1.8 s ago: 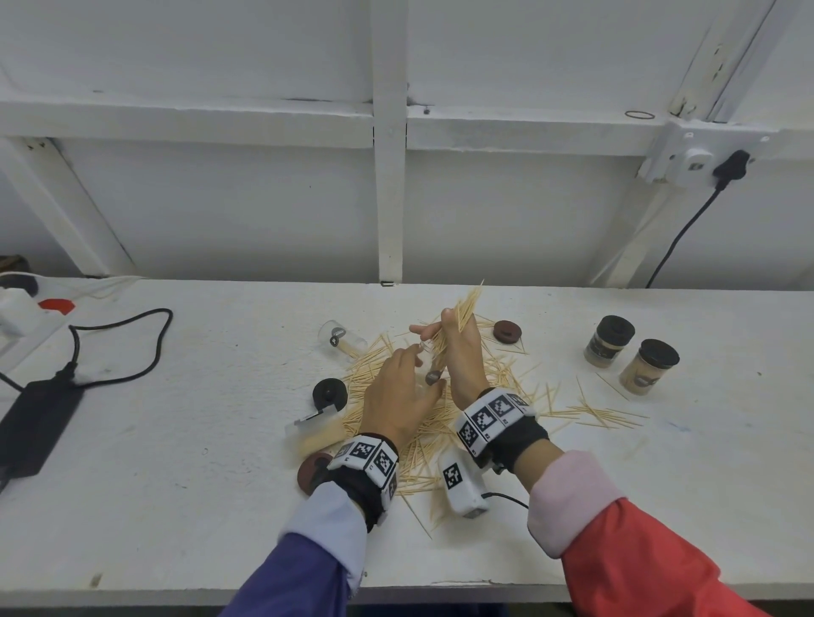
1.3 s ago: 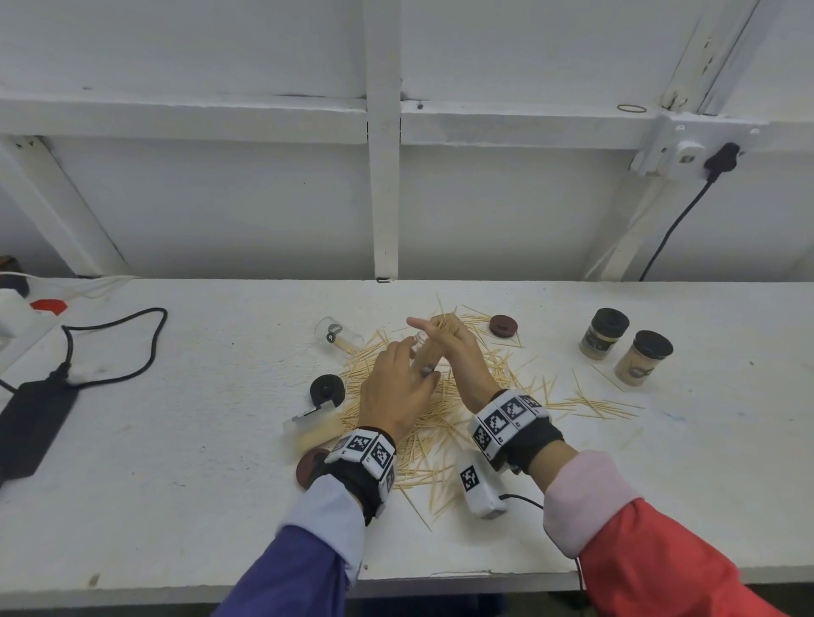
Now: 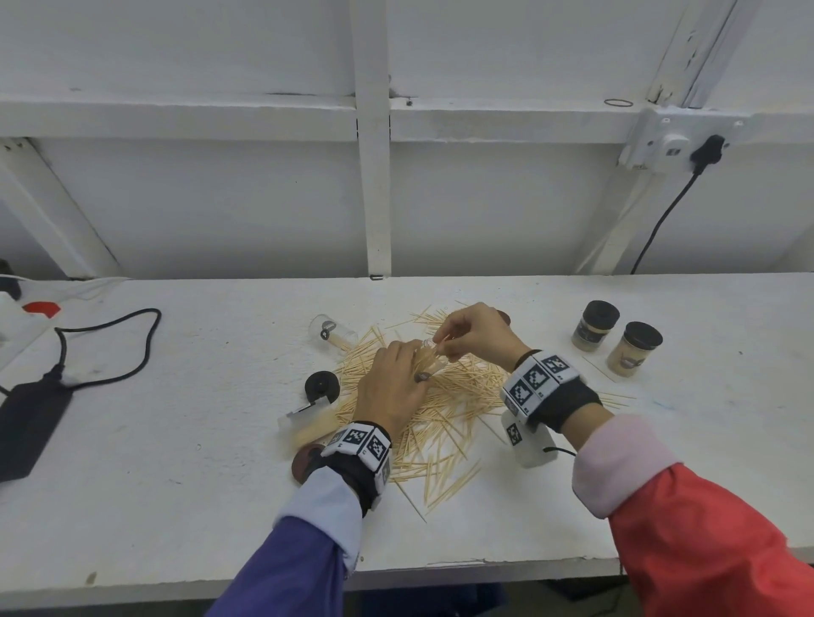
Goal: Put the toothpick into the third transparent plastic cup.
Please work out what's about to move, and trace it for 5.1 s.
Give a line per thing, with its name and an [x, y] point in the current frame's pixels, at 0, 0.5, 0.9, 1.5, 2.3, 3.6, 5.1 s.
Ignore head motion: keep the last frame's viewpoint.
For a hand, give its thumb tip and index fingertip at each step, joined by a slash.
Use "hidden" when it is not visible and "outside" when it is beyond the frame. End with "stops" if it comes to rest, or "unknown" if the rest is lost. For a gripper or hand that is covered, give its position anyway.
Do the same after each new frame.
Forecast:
transparent plastic cup: [424, 360] [420, 360] [417, 352] [419, 356] [422, 362] [427, 378] [414, 366]
bunch of toothpicks: hidden hidden hidden hidden [462, 378] [460, 374] [459, 348]
left hand: [427, 377]/[419, 344] [424, 375]/[415, 342] [416, 372]/[408, 331] [421, 369]/[412, 335] [429, 375]/[416, 349] [435, 388]/[424, 355] [422, 378]/[408, 352]
right hand: [437, 349]/[438, 342] [424, 355]/[429, 349] [424, 363]/[423, 332] [429, 367]/[427, 333] [472, 407]/[471, 349] [479, 371]/[473, 369] [471, 359]/[473, 362]

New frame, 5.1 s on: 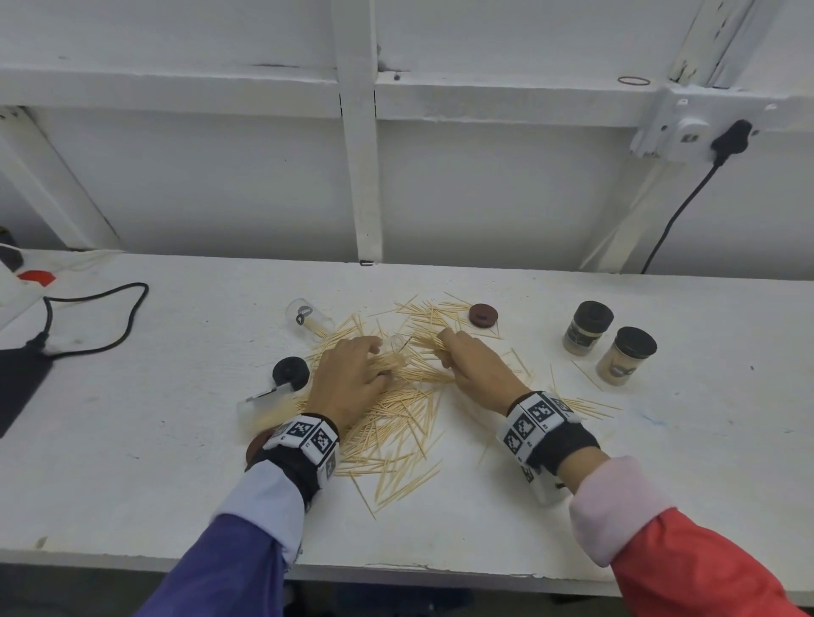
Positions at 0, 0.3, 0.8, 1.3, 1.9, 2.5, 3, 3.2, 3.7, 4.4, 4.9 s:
transparent plastic cup: [385, 357] [387, 355] [386, 352] [390, 367] [391, 365] [399, 371] stops
bunch of toothpicks: [432, 342] [430, 354] [429, 357] [422, 367] [420, 365] [419, 369] [420, 364] [420, 366] [426, 368] [424, 368] [419, 367]
left hand: [391, 371]/[381, 343] [391, 371]/[381, 340] [386, 367]/[377, 336] [392, 382]/[391, 350] [404, 379]/[393, 349] [409, 388]/[400, 354] stops
right hand: [444, 355]/[446, 359] [443, 363]/[449, 365] [446, 363]/[451, 367] [457, 377]/[446, 371] [440, 362]/[440, 365] [441, 370]/[430, 366] [443, 362]/[428, 354] [440, 365]/[425, 354] [453, 370]/[428, 352] [445, 369]/[432, 356] [440, 363]/[428, 361]

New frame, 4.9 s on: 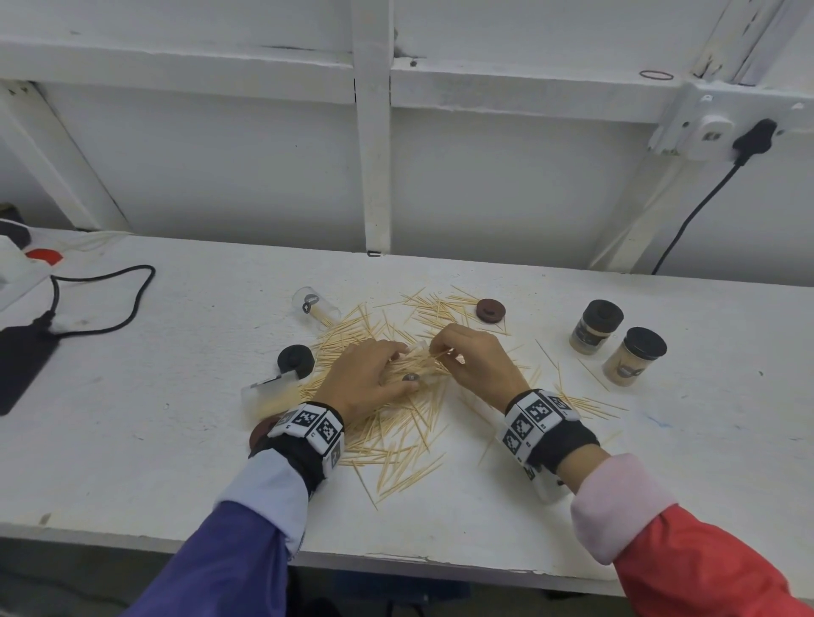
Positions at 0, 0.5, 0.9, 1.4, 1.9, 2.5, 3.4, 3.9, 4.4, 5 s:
transparent plastic cup: [408, 366] [408, 360] [406, 360] [400, 351] [396, 344] [407, 360] [393, 342] stops
bunch of toothpicks: [425, 360] [421, 355] [418, 353] [404, 349] [397, 344] hidden hidden hidden hidden hidden
left hand: [420, 381]/[410, 347] [423, 377]/[405, 342] [418, 375]/[405, 340] [414, 366]/[398, 329] [406, 357]/[388, 325] [405, 376]/[408, 333] [396, 355]/[384, 322] stops
right hand: [446, 356]/[435, 354] [448, 349]/[437, 349] [455, 341]/[438, 336] [438, 342]/[438, 303] [440, 357]/[414, 326] [415, 374]/[420, 345] [413, 397]/[423, 355] [407, 411]/[413, 348] [400, 404]/[404, 365] [432, 378]/[421, 372]

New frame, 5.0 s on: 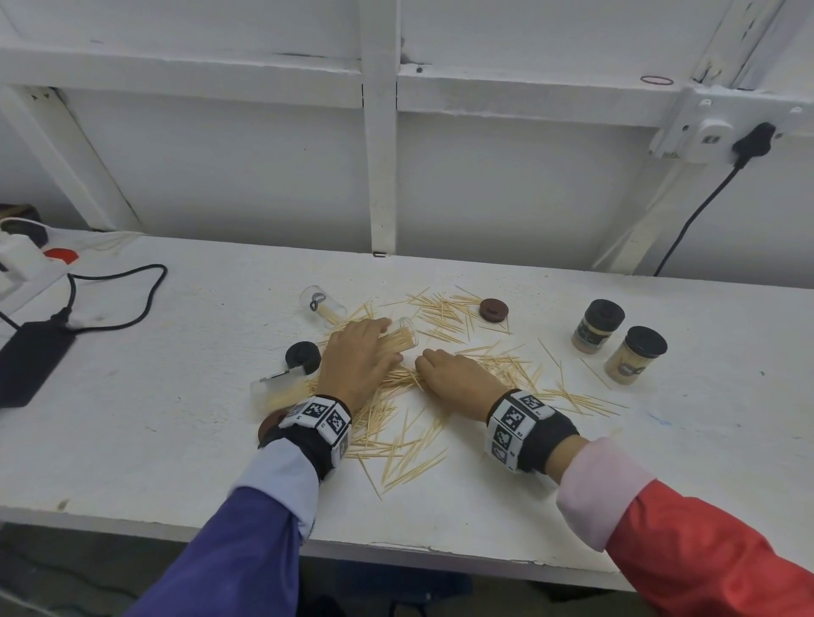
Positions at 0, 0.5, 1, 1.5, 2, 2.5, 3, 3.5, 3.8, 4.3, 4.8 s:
transparent plastic cup: [397, 338] [390, 333] [394, 338] [397, 348] [406, 356] stops
bunch of toothpicks: [415, 378] [427, 370] [435, 367] [446, 339] [435, 353] [424, 355] [423, 351] stops
left hand: [398, 352]/[386, 321] [391, 345]/[376, 315] [394, 352]/[381, 320] [402, 358]/[392, 324] [414, 366]/[410, 331] stops
right hand: [436, 375]/[425, 369] [461, 373]/[443, 367] [469, 372]/[455, 372] [463, 348]/[469, 356] [448, 353]/[457, 359] [441, 358]/[441, 353] [437, 359]/[428, 334] [432, 359]/[424, 339] [447, 359]/[429, 333] [438, 352]/[428, 339] [441, 347]/[432, 339]

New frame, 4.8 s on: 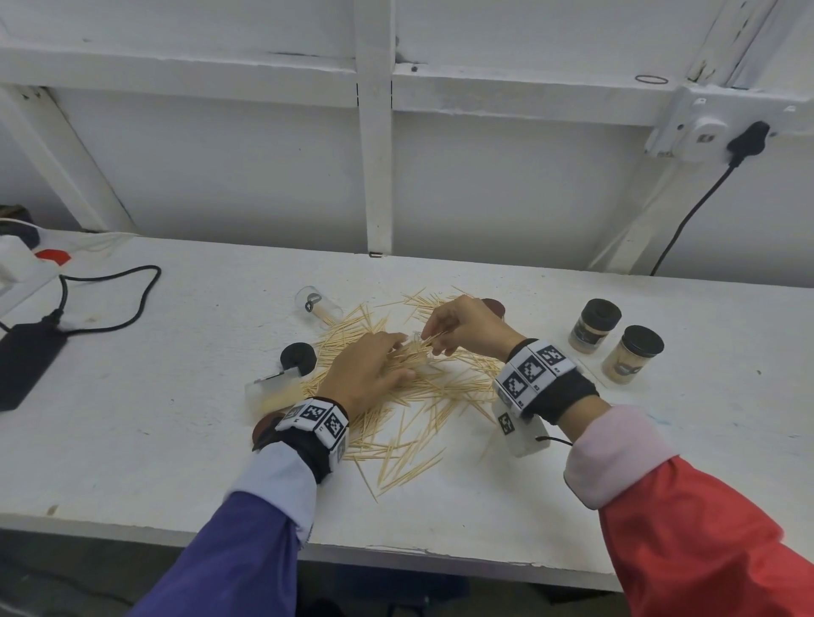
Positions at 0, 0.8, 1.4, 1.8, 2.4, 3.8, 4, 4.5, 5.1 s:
right hand: [437, 347]/[428, 339] [439, 346]/[430, 335] [444, 331]/[426, 317] [424, 339]/[425, 333] [422, 325]/[429, 326] [416, 366]/[412, 332] [437, 344]/[438, 322] [478, 412]/[487, 378] [481, 401]/[477, 358]

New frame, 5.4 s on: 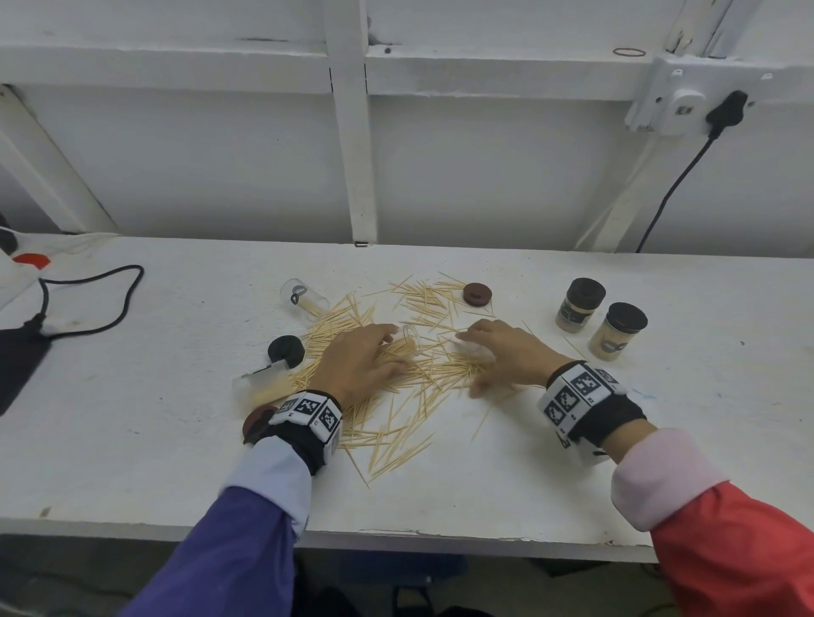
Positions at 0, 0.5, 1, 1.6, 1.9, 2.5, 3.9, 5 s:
bunch of toothpicks: [468, 366] [467, 367] [466, 368] [470, 366] [459, 364] [455, 358] [413, 334] [408, 326]
right hand: [468, 390]/[462, 337] [468, 381]/[473, 358] [471, 380]/[459, 354] [479, 370]/[476, 356] [464, 368]/[465, 356] [480, 353]/[474, 358] [411, 339]/[411, 338] [420, 330]/[410, 319]

